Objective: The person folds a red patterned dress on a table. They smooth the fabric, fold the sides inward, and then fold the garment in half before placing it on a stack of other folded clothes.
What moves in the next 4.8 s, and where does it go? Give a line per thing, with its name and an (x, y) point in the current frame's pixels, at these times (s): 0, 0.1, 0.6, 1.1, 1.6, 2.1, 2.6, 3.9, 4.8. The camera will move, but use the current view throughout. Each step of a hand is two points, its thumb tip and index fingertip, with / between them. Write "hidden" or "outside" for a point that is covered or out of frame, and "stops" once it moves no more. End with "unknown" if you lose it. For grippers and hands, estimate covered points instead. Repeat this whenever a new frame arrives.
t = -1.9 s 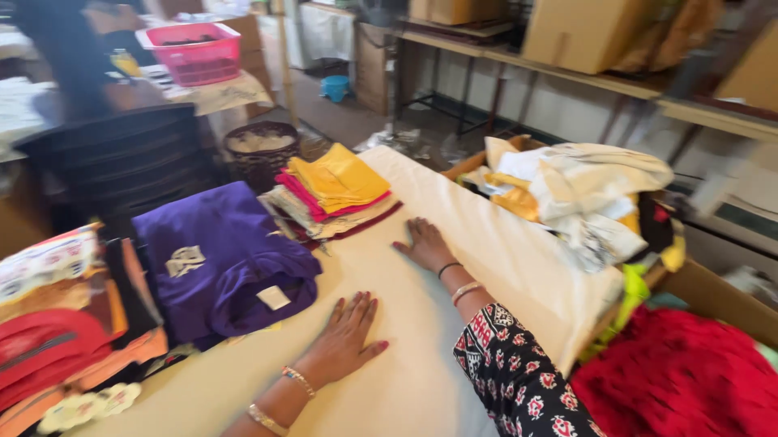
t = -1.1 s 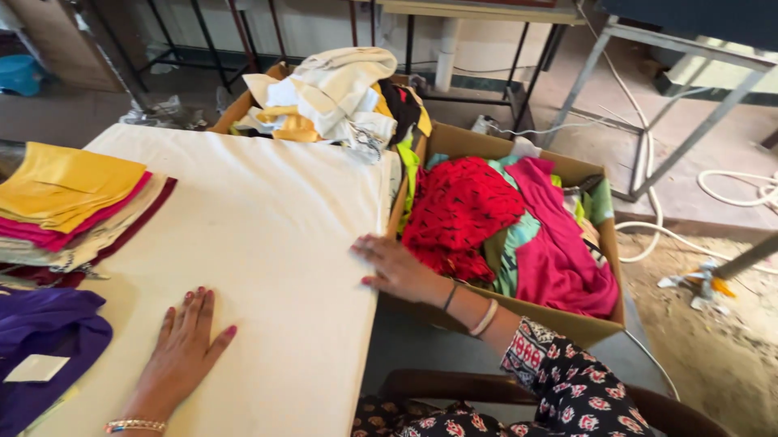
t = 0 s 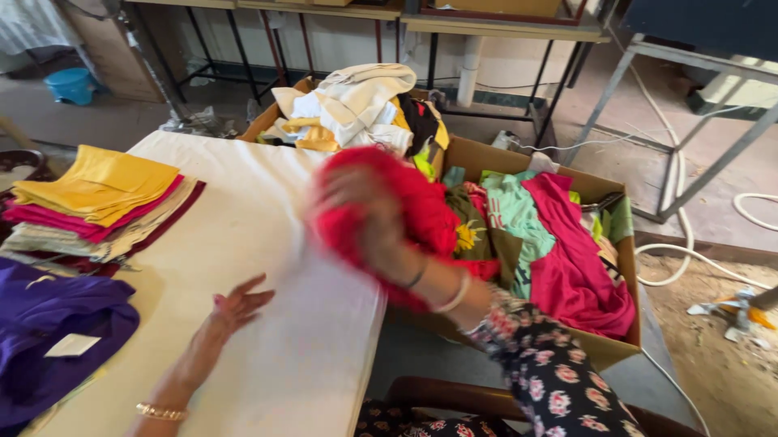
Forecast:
red dress with black pattern: (395, 218) (332, 270) (311, 312) (316, 309) (276, 312) (273, 322) (247, 379) (170, 413) (72, 426)
left hand: (232, 299)/(266, 283) (209, 294)/(254, 274) (227, 318)/(230, 300) (280, 337)/(271, 291) (123, 300)/(109, 297) outside/(330, 379) outside outside outside
right hand: (368, 198)/(331, 207) (229, 334)/(214, 331) (349, 314)/(334, 258) (402, 235)/(397, 224) (275, 171)/(263, 153) (324, 259)/(308, 237) (296, 265)/(284, 261) (208, 217)/(185, 182) (263, 236)/(243, 224)

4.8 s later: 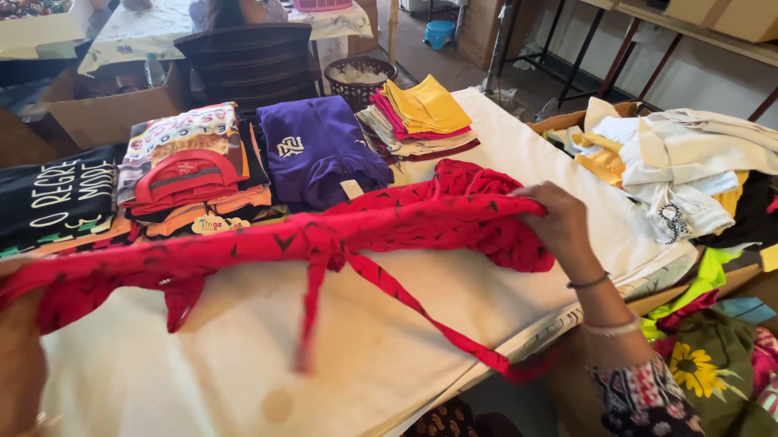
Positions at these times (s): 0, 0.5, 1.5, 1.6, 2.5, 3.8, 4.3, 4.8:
red dress with black pattern: (340, 233) (370, 326) (381, 300) (384, 294) (389, 293) (383, 302) (391, 309) (392, 302)
left hand: (43, 284)/(46, 266) (71, 312)/(68, 270) (199, 253)/(195, 248) (285, 266)/(278, 255) (360, 288)/(378, 259) (388, 310)/(405, 278) stops
right hand: (517, 216)/(515, 197) (556, 295)/(536, 264) (495, 199)/(511, 196) (482, 210)/(492, 190) (542, 245)/(565, 221) (471, 269)/(468, 242) (561, 219)/(580, 205) (579, 194)/(572, 192)

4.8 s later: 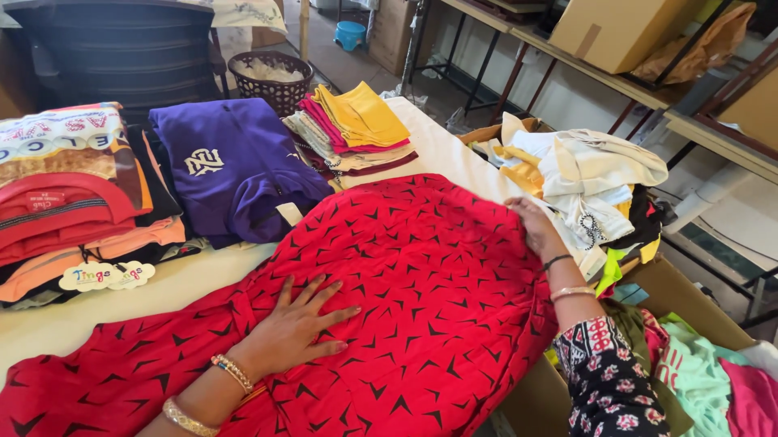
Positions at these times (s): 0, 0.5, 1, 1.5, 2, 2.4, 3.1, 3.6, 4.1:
red dress with black pattern: (340, 334) (344, 335) (338, 336) (334, 337) (336, 335) (339, 331) (339, 336) (343, 346) (315, 356)
left hand: (345, 350)/(357, 308) (344, 351)/(359, 307) (341, 349)/(353, 308) (341, 346)/(353, 305) (340, 346)/(350, 295) (342, 344)/(348, 292) (332, 332)/(336, 286) (300, 319)/(308, 283) (66, 389)/(66, 349)
right hand: (511, 205)/(505, 204) (472, 252)/(461, 236) (447, 279)/(431, 256) (433, 246)/(427, 234) (474, 219)/(470, 211) (467, 246)/(461, 236) (473, 270)/(470, 251) (496, 266)/(494, 246) (417, 223)/(408, 194)

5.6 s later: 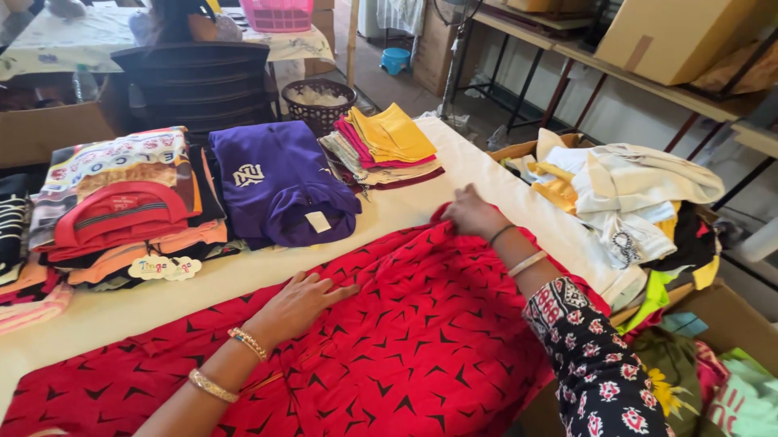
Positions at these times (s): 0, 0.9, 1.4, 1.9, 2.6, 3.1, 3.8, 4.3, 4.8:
red dress with black pattern: (353, 346) (356, 346) (355, 350) (348, 349) (343, 365) (322, 369) (316, 374) stops
left hand: (318, 303)/(358, 283) (302, 309)/(319, 294) (310, 297)/(316, 286) (330, 302)/(327, 286) (338, 349)/(336, 298) (89, 352)/(98, 337) (44, 378)/(46, 362) (11, 388)/(23, 369) (23, 388)/(38, 367)
right hand: (457, 227)/(445, 223) (556, 306)/(557, 292) (540, 293)/(533, 277) (510, 247)/(504, 252) (493, 236)/(503, 218) (372, 283)/(353, 279) (302, 329)/(293, 312) (309, 329)/(314, 312) (314, 319)/(309, 310)

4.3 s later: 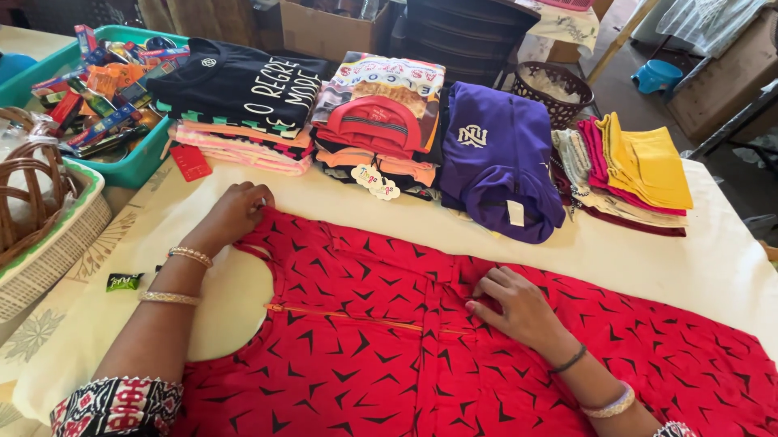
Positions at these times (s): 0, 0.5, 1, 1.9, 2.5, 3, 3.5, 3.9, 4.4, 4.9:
red dress with black pattern: (450, 346) (447, 346) (447, 348) (487, 346) (487, 346) (487, 346) (532, 355) (536, 358) (525, 354) (533, 352)
left hand: (259, 214)/(269, 206) (264, 219)/(277, 210) (246, 246)/(254, 234) (343, 292)/(373, 262) (345, 293)/(377, 258) (408, 282)/(396, 268) (564, 358)/(574, 332) (566, 376)/(568, 362) (571, 336)/(590, 307) (555, 365)/(592, 339)
right hand: (471, 307)/(482, 294) (478, 301)/(477, 289) (489, 311)/(505, 311) (484, 312)/(466, 278) (739, 334)/(765, 316) (680, 343)/(688, 317) outside/(664, 401) outside/(701, 431) outside (615, 348)/(620, 306)

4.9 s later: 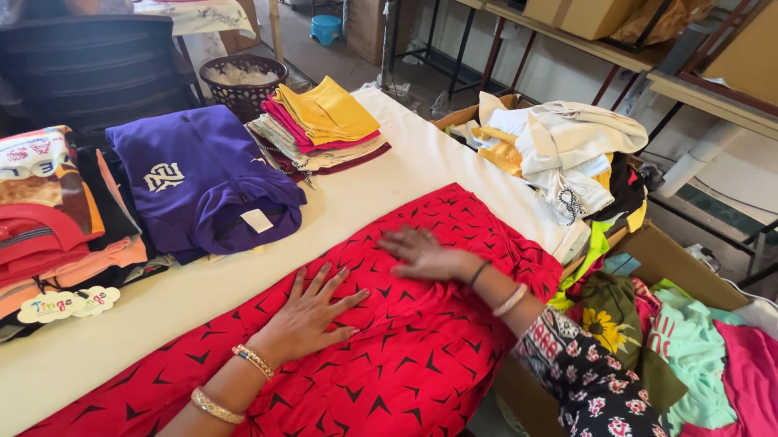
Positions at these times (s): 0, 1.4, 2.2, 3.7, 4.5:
red dress with black pattern: (334, 340) (355, 333) (359, 330) (366, 329) (367, 329)
left hand: (356, 335)/(366, 291) (341, 319)/(345, 291) (351, 351)/(366, 294) (356, 335)/(364, 297) (363, 332)/(363, 310)
right hand: (393, 277)/(379, 243) (461, 178)/(465, 179) (535, 248)/(541, 231) (506, 255)/(506, 250) (552, 218)/(549, 217)

